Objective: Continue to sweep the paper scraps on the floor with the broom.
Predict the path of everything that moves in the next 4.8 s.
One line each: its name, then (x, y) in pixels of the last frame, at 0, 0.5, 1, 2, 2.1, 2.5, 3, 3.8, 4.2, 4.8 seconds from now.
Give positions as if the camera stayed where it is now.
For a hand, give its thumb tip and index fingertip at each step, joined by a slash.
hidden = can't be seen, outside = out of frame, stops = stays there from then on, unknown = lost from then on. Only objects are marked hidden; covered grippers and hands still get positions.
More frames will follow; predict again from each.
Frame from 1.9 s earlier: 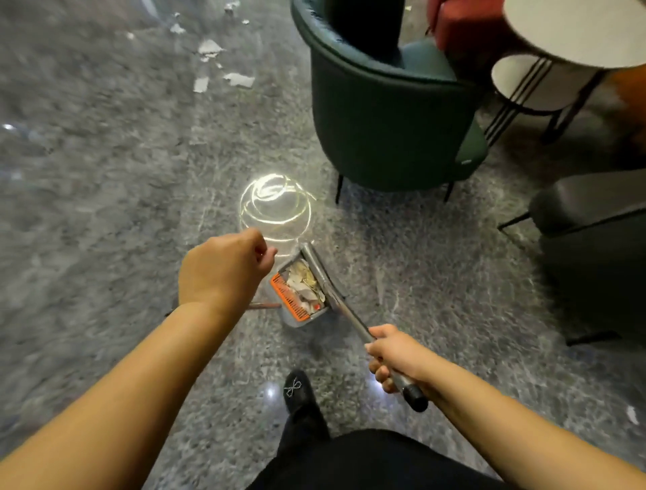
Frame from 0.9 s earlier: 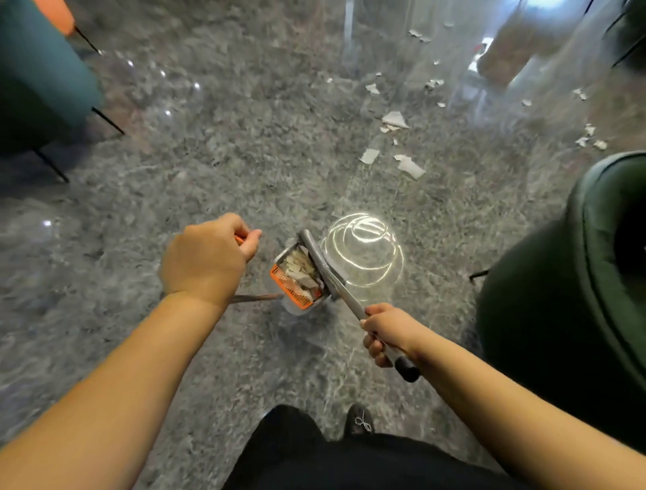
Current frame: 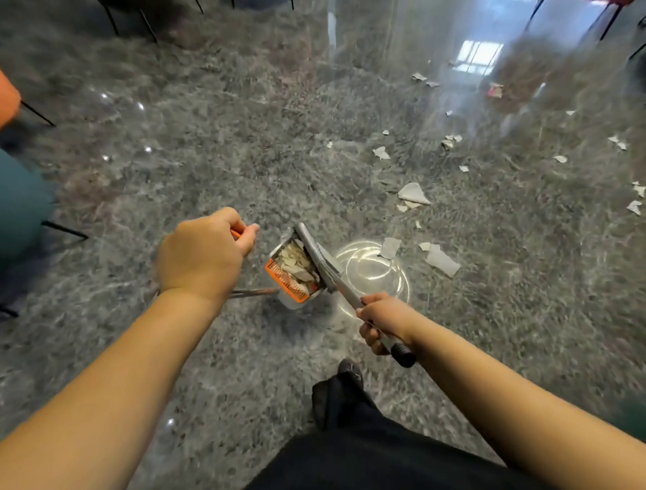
gray broom with metal handle: (341, 287) (322, 146) (325, 63) outside outside outside outside outside outside outside
gray dustpan with orange comb: (295, 273) (281, 106) (294, 20) outside outside outside outside outside outside outside
pile of paper scraps: (297, 265) (282, 102) (295, 17) outside outside outside outside outside outside outside
left hand: (256, 224)/(241, 241) (257, 73)/(247, 80) outside outside outside outside outside outside outside outside
right hand: (360, 316)/(357, 308) (335, 160)/(331, 156) (332, 74)/(331, 72) outside outside outside outside outside outside outside

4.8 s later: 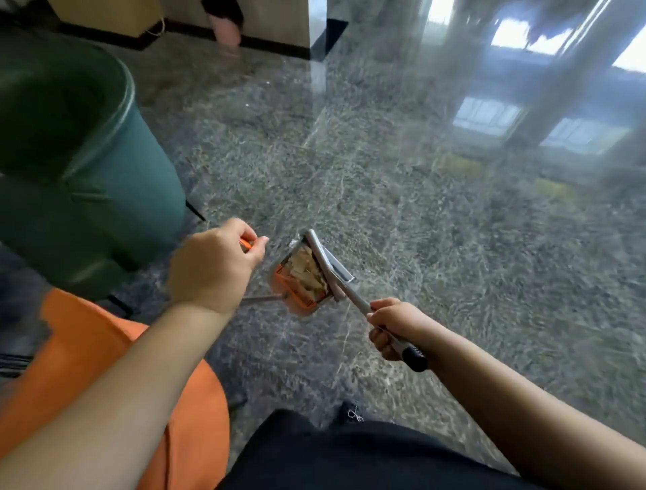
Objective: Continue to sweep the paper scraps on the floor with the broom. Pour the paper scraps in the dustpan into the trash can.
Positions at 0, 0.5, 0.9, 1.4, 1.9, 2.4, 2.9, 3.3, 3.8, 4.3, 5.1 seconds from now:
gray broom with metal handle: (353, 295) (293, 153) (274, 83) (268, 25) outside outside outside outside outside outside outside
gray dustpan with orange comb: (304, 279) (247, 116) (237, 49) outside outside outside outside outside outside outside outside
pile of paper scraps: (306, 271) (248, 111) (237, 45) outside outside outside outside outside outside outside outside
left hand: (264, 240)/(250, 246) (219, 92)/(209, 93) (211, 25)/(202, 26) outside outside outside outside outside outside outside outside
right hand: (370, 322)/(367, 313) (304, 165)/(302, 168) (284, 91)/(281, 91) (278, 28)/(276, 33) outside outside outside outside outside outside outside

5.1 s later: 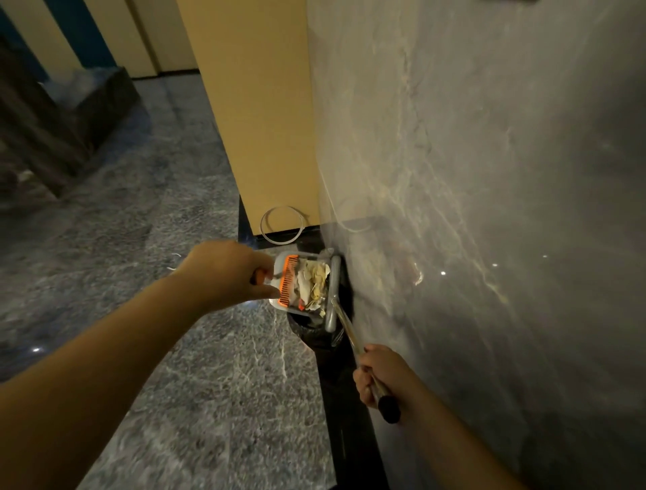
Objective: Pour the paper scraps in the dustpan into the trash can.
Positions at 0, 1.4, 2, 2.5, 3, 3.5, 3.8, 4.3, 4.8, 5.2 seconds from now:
gray broom with metal handle: (349, 331) (361, 318) (362, 316) (360, 317) (357, 321) stops
gray dustpan with orange comb: (301, 284) (302, 275) (303, 274) (297, 272) (297, 274) (296, 271) (310, 268) (297, 273) (293, 268) (297, 261)
pile of paper scraps: (312, 284) (308, 294) (306, 297) (301, 297) (297, 294) (297, 295) (300, 302) (304, 308) (301, 306) (312, 315)
left hand: (279, 290)/(266, 275) (298, 236)/(296, 227) (291, 226)/(290, 217) (285, 218)/(277, 212) (290, 226)/(285, 220) (293, 239)/(291, 232) (308, 256)/(302, 248) (302, 227)/(294, 222) (299, 247)/(293, 239) (296, 234)/(290, 229)
right hand: (357, 361)/(355, 357) (373, 342)/(373, 335) (372, 338)/(380, 336) (373, 340)/(377, 335) (369, 345)/(368, 333) (369, 347)/(368, 337) (369, 344)/(372, 337) (368, 347)/(371, 339) (366, 347)/(363, 335) (365, 348)/(365, 337)

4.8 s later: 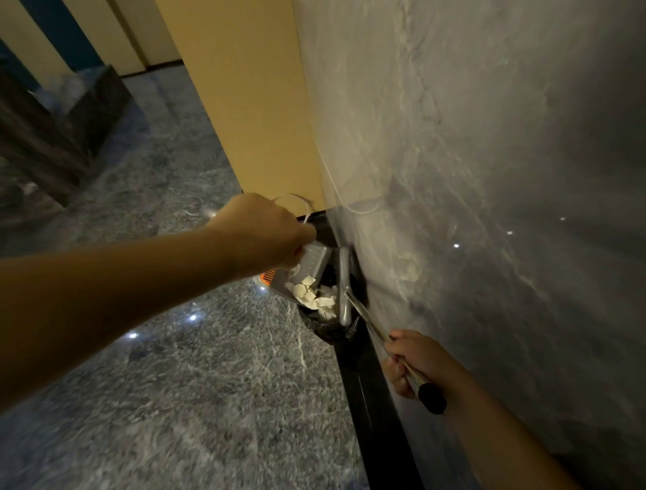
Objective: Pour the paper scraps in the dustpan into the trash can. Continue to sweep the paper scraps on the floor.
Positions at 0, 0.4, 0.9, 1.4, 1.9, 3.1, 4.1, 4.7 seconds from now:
gray broom with metal handle: (370, 321) (370, 321) (372, 320) (374, 320) (370, 320) outside outside outside
gray dustpan with orange comb: (298, 270) (302, 262) (305, 263) (302, 255) (292, 279) outside hidden hidden
pile of paper scraps: (314, 297) (326, 304) (326, 304) (326, 304) (326, 304) (326, 304) hidden hidden
left hand: (302, 247)/(295, 238) (297, 233)/(291, 227) (287, 248)/(283, 241) (302, 210)/(285, 208) (294, 215)/(280, 212) outside unknown
right hand: (385, 345)/(381, 332) (384, 346)/(382, 335) (385, 346)/(384, 336) (387, 346)/(383, 332) (383, 344)/(379, 331) outside outside outside

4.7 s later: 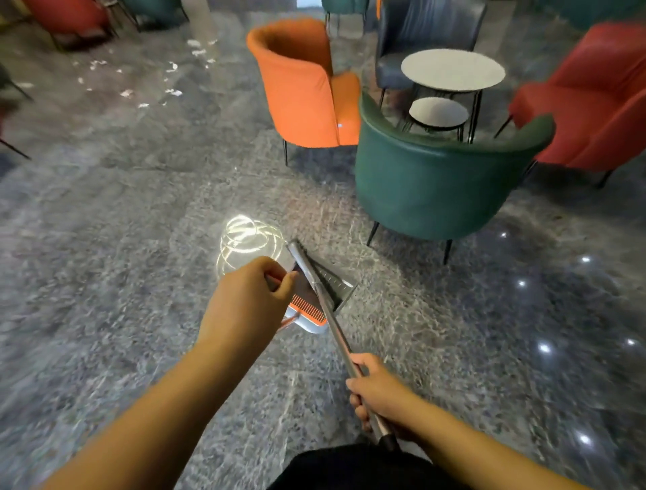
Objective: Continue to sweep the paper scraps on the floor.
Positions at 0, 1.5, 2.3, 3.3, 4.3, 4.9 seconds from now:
gray broom with metal handle: (335, 328) (196, 126) (166, 87) (149, 39) (148, 18) (139, 7)
gray dustpan with orange comb: (316, 298) (164, 75) (129, 33) (124, 2) outside outside
left hand: (293, 272)/(286, 288) (143, 64)/(140, 69) (117, 27)/(115, 29) outside/(111, 1) outside outside
right hand: (350, 382)/(343, 360) (207, 146)/(206, 143) (177, 98)/(178, 97) (158, 46)/(159, 46) (154, 24)/(155, 23) (145, 11)/(147, 11)

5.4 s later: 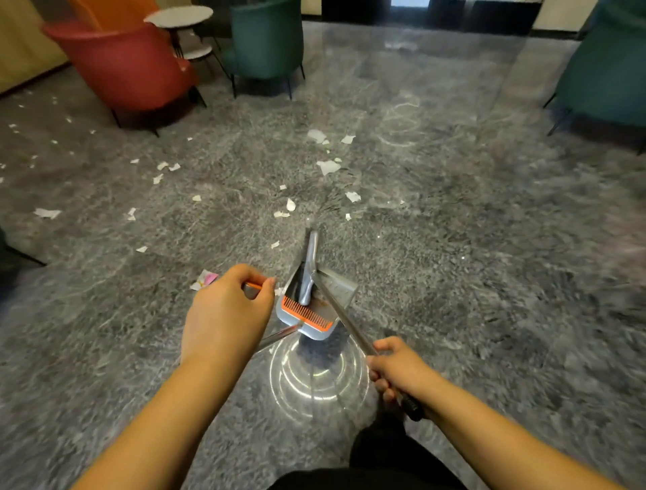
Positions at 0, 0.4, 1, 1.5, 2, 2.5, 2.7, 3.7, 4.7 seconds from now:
gray broom with metal handle: (344, 318) (380, 219) (393, 151) (408, 127) (431, 113) (412, 119) (390, 123) (380, 104) (368, 61)
gray dustpan with orange comb: (317, 303) (369, 190) (378, 128) (358, 127) (367, 118) (361, 112) (355, 112) (349, 91) (330, 65)
rectangular white paper scrap: (348, 139) (348, 139) (348, 139) (348, 139) (348, 139) (348, 139) (348, 139) (348, 139) (348, 57)
left hand: (270, 278)/(262, 292) (334, 168)/(329, 176) (351, 111)/(348, 115) (338, 115)/(335, 115) (344, 102)/(342, 101) (338, 102)/(335, 102) (333, 104)/(330, 104) (327, 86)/(327, 87) (311, 53)/(310, 53)
right hand: (366, 363)/(370, 350) (399, 249)/(401, 245) (407, 172)/(411, 166) (418, 140)/(416, 140) (442, 123)/(440, 119) (424, 121)/(422, 126) (403, 127)/(402, 128) (394, 112)/(393, 108) (378, 65)/(377, 63)

